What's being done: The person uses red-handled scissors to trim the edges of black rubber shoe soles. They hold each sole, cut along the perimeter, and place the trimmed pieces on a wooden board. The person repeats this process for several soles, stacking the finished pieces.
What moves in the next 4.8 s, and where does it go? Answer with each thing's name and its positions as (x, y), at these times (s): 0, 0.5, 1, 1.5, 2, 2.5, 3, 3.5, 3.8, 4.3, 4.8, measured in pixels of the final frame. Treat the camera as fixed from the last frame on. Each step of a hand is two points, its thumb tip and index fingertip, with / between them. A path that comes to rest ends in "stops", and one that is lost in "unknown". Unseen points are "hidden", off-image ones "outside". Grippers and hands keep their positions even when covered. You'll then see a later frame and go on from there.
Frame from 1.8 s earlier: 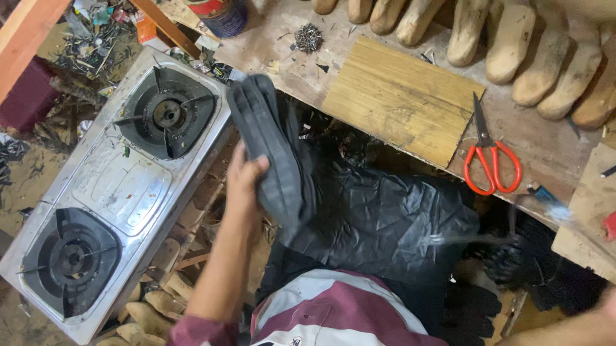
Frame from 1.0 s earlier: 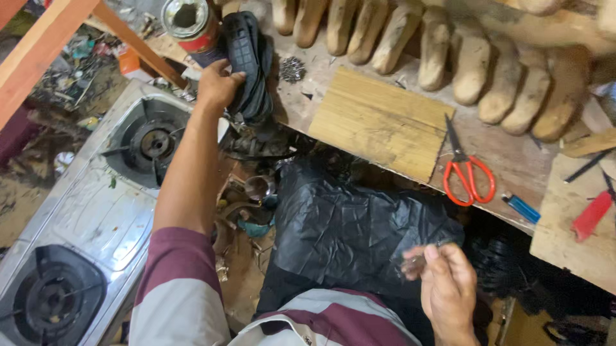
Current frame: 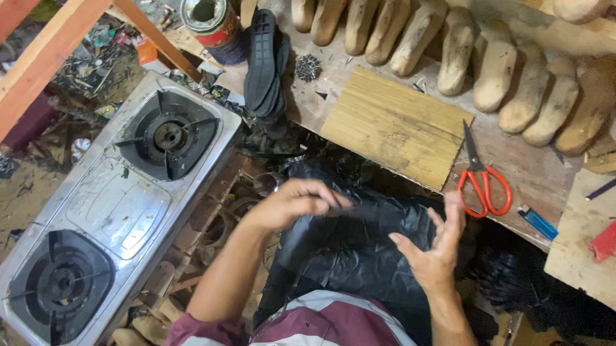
red-handled scissors: (478, 173) (478, 173) (478, 173) (478, 173) (478, 173) (478, 173) (476, 170) (475, 173) (467, 172) (465, 175) (380, 270)
black rubber shoe sole: (351, 213) (328, 270) (358, 245) (375, 217) (377, 219) (373, 223) (330, 192) (318, 191) (313, 189) (302, 192) (312, 196)
left hand: (325, 206)/(334, 205) (310, 215)/(329, 217) (296, 186)/(313, 181) (355, 233)/(369, 224) (353, 231)/(370, 226) (341, 221)/(380, 234) (331, 215)/(335, 196) (326, 214)/(325, 191) (328, 212)/(326, 189) (319, 212)/(316, 195) (326, 218)/(325, 201)
right hand: (400, 234)/(448, 210) (341, 282)/(350, 245) (369, 246)/(374, 251) (391, 213)/(386, 204) (403, 207)/(391, 206) (402, 210)/(391, 209) (475, 201)/(495, 192) (471, 192)/(485, 167) (451, 195)/(475, 174) (460, 208)/(468, 182) (367, 292)/(381, 272)

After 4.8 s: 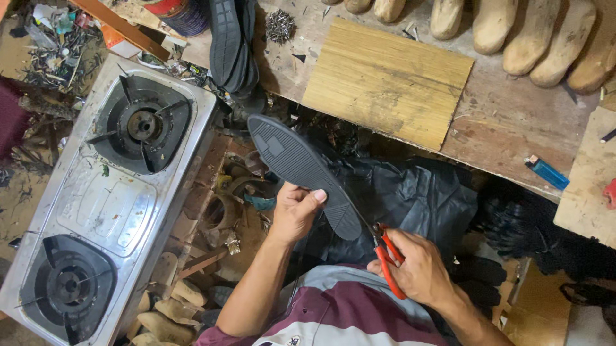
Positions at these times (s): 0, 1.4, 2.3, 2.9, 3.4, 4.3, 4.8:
red-handled scissors: (380, 242) (377, 247) (383, 243) (381, 231) (371, 234) stops
black rubber shoe sole: (303, 173) (328, 189) (344, 199) (326, 186) (329, 197) (330, 198) (326, 205)
left hand: (321, 194)/(319, 177) (332, 199)/(332, 176) (344, 213)/(348, 191) (323, 194)/(317, 164) (324, 206)/(322, 178) (324, 209)/(324, 181) (322, 216)/(324, 188)
right hand: (369, 264)/(382, 242) (369, 261)/(371, 244) (375, 254)/(382, 258) (369, 251)/(377, 226) (350, 261)/(369, 228) (354, 261)/(373, 231) (356, 264)/(375, 241)

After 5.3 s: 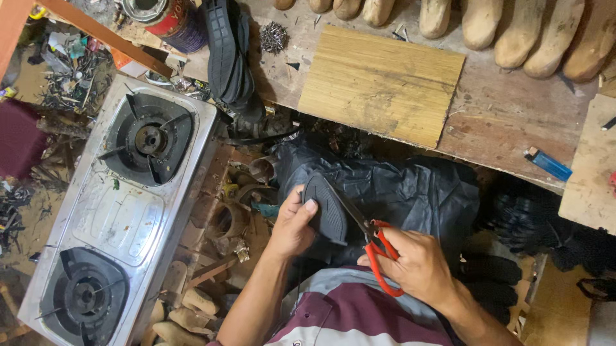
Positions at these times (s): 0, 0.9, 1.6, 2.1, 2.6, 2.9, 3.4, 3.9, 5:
red-handled scissors: (372, 235) (372, 226) (377, 232) (384, 237) (402, 246) (410, 245) (408, 247) (412, 248) (406, 199)
black rubber shoe sole: (326, 210) (332, 215) (332, 223) (335, 223) (324, 223) (324, 225) (324, 224) (325, 231) (349, 211)
left hand: (314, 206)/(319, 189) (320, 211)/(325, 199) (323, 217)/(329, 207) (326, 219)/(333, 211) (318, 221)/(327, 212) (318, 225)/(324, 217) (319, 223)/(326, 216) (320, 232)/(326, 222) (345, 255)/(374, 244)
right hand: (361, 257)/(376, 242) (354, 255)/(378, 222) (362, 265)/(382, 225) (370, 268)/(392, 239) (396, 280)/(411, 241) (403, 277)/(413, 238) (404, 283)/(408, 238) (407, 286)/(414, 245) (379, 224)/(387, 209)

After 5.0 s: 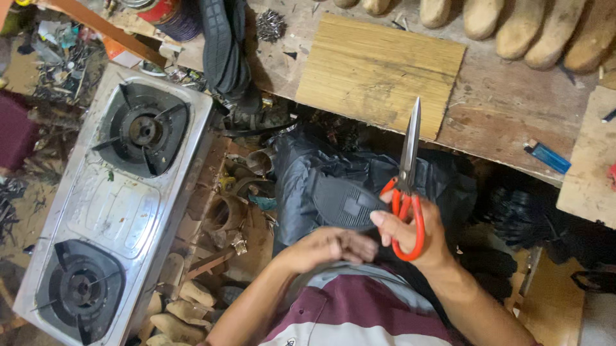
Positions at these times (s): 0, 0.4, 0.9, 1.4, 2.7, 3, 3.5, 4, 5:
red-handled scissors: (404, 192) (384, 222) (382, 236) (382, 240) (382, 248) (382, 247) (382, 250) (389, 250) (379, 221)
black rubber shoe sole: (346, 204) (306, 169) (309, 182) (310, 183) (314, 192) (322, 199) (337, 210) (353, 223) (344, 202)
left hand: (342, 247)/(372, 237) (319, 193)/(311, 167) (316, 202)/(309, 170) (307, 191)/(312, 177) (313, 197)/(315, 178) (322, 202)/(324, 180) (334, 203)/(337, 179) (351, 215)/(356, 194) (336, 202)/(345, 185)
right hand: (377, 217)/(385, 202) (370, 241)/(385, 227) (369, 260)/(387, 236) (372, 262)/(389, 243) (372, 268)/(387, 253) (372, 269)/(386, 251) (375, 266)/(374, 257) (376, 249)/(377, 254) (359, 248)/(383, 207)

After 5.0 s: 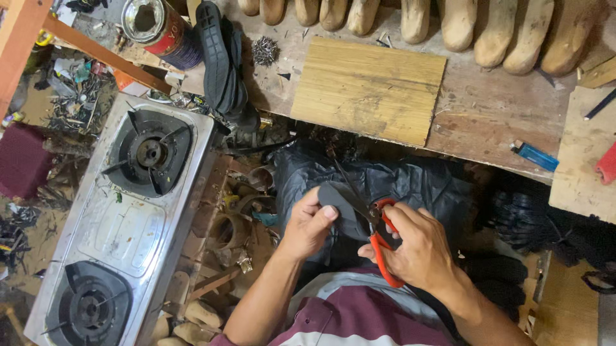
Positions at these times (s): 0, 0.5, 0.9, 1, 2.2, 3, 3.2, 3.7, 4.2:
red-handled scissors: (376, 226) (398, 245) (413, 244) (410, 238) (400, 220) (397, 231) (395, 233) (395, 230) (398, 229)
black rubber shoe sole: (342, 210) (332, 215) (321, 204) (315, 207) (327, 227) (376, 93) stops
black rubber shoe sole: (216, 55) (216, 55) (216, 55) (216, 55) (216, 55) (216, 55) (216, 55) (214, 54) (208, 71)
left hand: (334, 209)/(342, 193) (326, 223)/(338, 199) (317, 225)/(326, 174) (311, 218)/(320, 161) (336, 184)/(362, 185) (373, 146)/(363, 122) (369, 149)/(354, 122) (234, 88)/(216, 81) (197, 82)/(207, 79)
right hand: (359, 254)/(379, 211) (387, 278)/(405, 245) (403, 272)/(423, 249) (400, 263)/(416, 244) (389, 236)/(410, 224) (388, 243)/(398, 241) (386, 243)/(397, 243) (386, 241)/(400, 231) (387, 237)/(396, 232)

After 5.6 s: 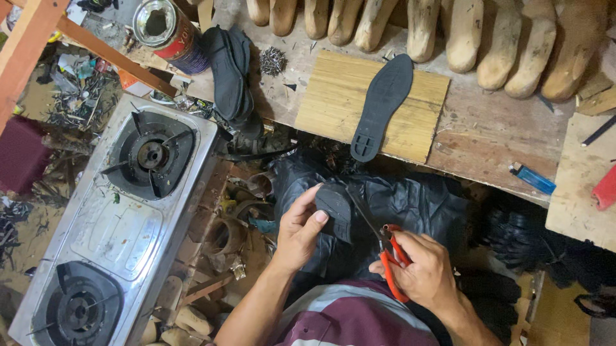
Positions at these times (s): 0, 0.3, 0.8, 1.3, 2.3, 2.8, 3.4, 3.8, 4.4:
red-handled scissors: (386, 243) (406, 231) (516, 192) (461, 219) (423, 224) (386, 240) (380, 248) (375, 245) (382, 250)
black rubber shoe sole: (334, 211) (369, 237) (407, 205) (372, 204) (346, 214) (323, 208) (327, 216) (332, 222) (330, 221)
left hand: (324, 216)/(324, 187) (354, 236)/(361, 210) (327, 217)/(333, 202) (323, 209)/(322, 179) (320, 211)/(330, 188) (309, 207)/(310, 191) (314, 215)/(319, 201) (320, 221)/(324, 208) (317, 222)/(322, 207)
right hand: (370, 267)/(390, 239) (383, 255)/(398, 230) (478, 200)/(501, 188) (431, 228)/(443, 223) (414, 245)/(401, 234) (370, 264)/(389, 240) (365, 273)/(383, 251) (360, 274)/(380, 244) (368, 276)/(389, 254)

